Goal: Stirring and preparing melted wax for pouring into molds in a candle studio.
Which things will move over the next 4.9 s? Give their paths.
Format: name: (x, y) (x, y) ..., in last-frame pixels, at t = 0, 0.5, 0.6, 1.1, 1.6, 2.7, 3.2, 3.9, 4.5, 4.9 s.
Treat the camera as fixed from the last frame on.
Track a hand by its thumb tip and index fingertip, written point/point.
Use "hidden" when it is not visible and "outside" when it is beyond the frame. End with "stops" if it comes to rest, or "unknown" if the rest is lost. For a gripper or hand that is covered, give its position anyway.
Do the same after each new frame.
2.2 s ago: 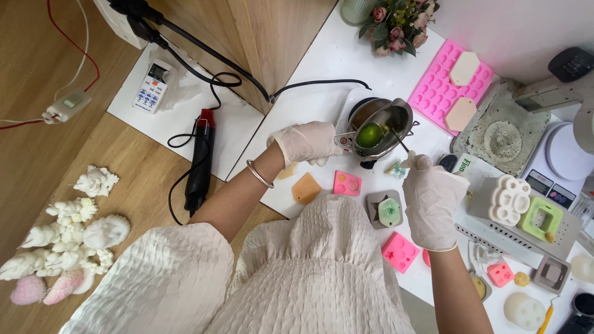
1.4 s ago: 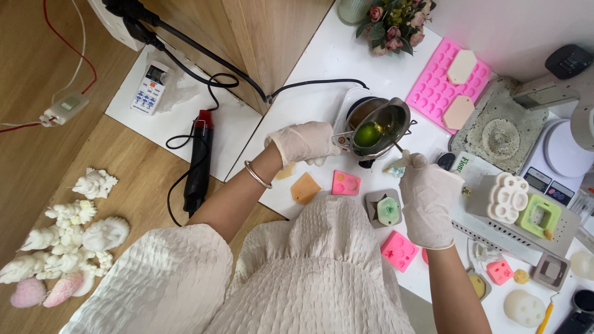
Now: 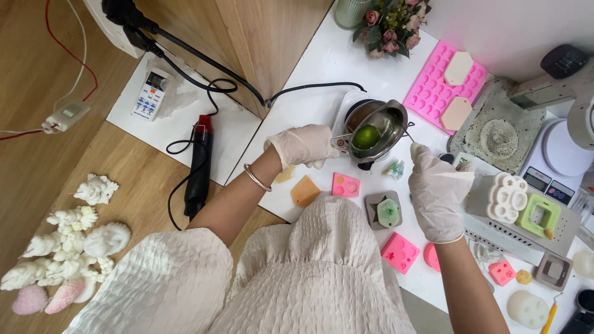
steel melting pot with wire handle: (379, 130) (377, 132) (378, 131) (379, 133) (378, 133) (372, 129) (363, 126) stops
gold long-handled stirring spoon: (407, 135) (404, 137) (408, 134) (403, 141) (401, 145) (389, 152) (393, 149) (372, 153) (380, 146) (386, 141)
right hand: (418, 153)/(413, 158) (415, 153)/(409, 158) (419, 153)/(414, 157) (419, 159)/(410, 161) (421, 160)/(414, 165) (406, 166)/(403, 173) (407, 169)/(403, 174) (384, 164)/(387, 168) (393, 158)/(394, 163) (401, 153)/(402, 162)

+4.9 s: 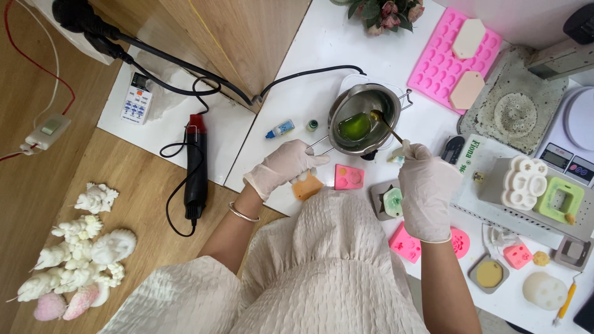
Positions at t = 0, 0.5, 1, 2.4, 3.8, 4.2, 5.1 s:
gold long-handled stirring spoon: (391, 131) (380, 142) (394, 127) (389, 134) (381, 139) (393, 135) (364, 141)
right hand: (408, 144)/(409, 153) (398, 152)/(392, 153) (411, 146)/(411, 154) (403, 148)/(403, 159) (398, 157)/(393, 159) (409, 154)/(410, 158) (380, 149)/(380, 157)

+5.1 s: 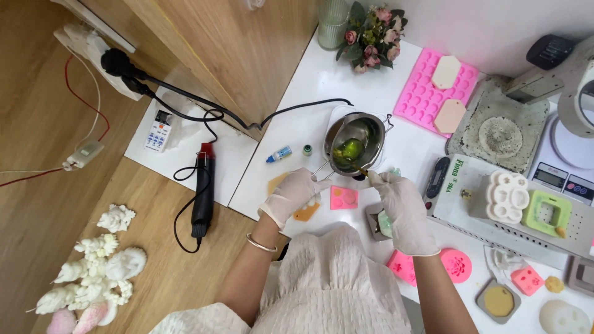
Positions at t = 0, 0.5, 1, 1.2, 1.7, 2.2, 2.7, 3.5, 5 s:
gold long-handled stirring spoon: (359, 168) (373, 165) (369, 166) (380, 160) (354, 180) (372, 167) (345, 181) (363, 168) (362, 176)
right hand: (374, 174)/(376, 181) (390, 185)/(389, 185) (381, 180)/(378, 189) (391, 185)/(392, 185) (365, 195)/(360, 205) (379, 189)/(379, 194) (359, 198)/(359, 204) (373, 198)/(377, 168) (365, 200)/(359, 179)

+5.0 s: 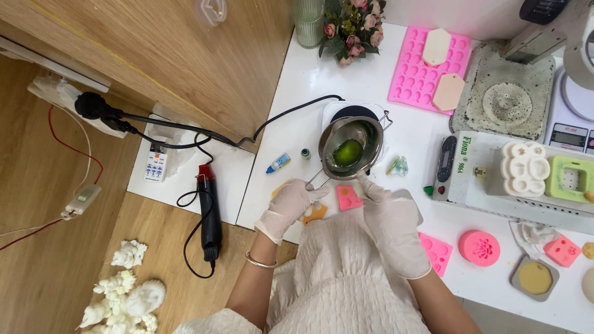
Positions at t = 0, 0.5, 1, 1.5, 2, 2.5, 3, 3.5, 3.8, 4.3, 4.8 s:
gold long-handled stirring spoon: (360, 170) (351, 174) (342, 170) (355, 176) (365, 164) (345, 182) (366, 165) (342, 181) (363, 169) (341, 176) (368, 163)
right hand: (367, 195)/(357, 173) (367, 204)/(356, 175) (357, 204)/(349, 176) (369, 204)/(363, 176) (375, 196)/(364, 170) (365, 210)/(352, 181) (378, 194)/(369, 171) (359, 212)/(352, 186) (373, 195)/(365, 169) (356, 208)/(348, 177) (376, 188)/(372, 169)

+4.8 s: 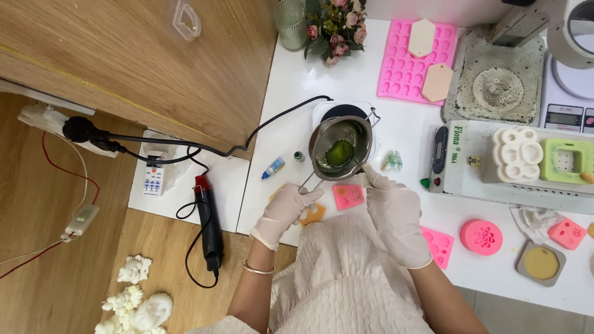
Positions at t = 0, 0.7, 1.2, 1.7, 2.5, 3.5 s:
gold long-handled stirring spoon: (359, 163) (342, 165) (339, 178) (366, 157) stops
right hand: (369, 187)/(365, 168) (354, 185)/(352, 168) (361, 204)/(349, 174) (374, 182)/(370, 163) (381, 188)/(371, 162) (379, 169)/(370, 158)

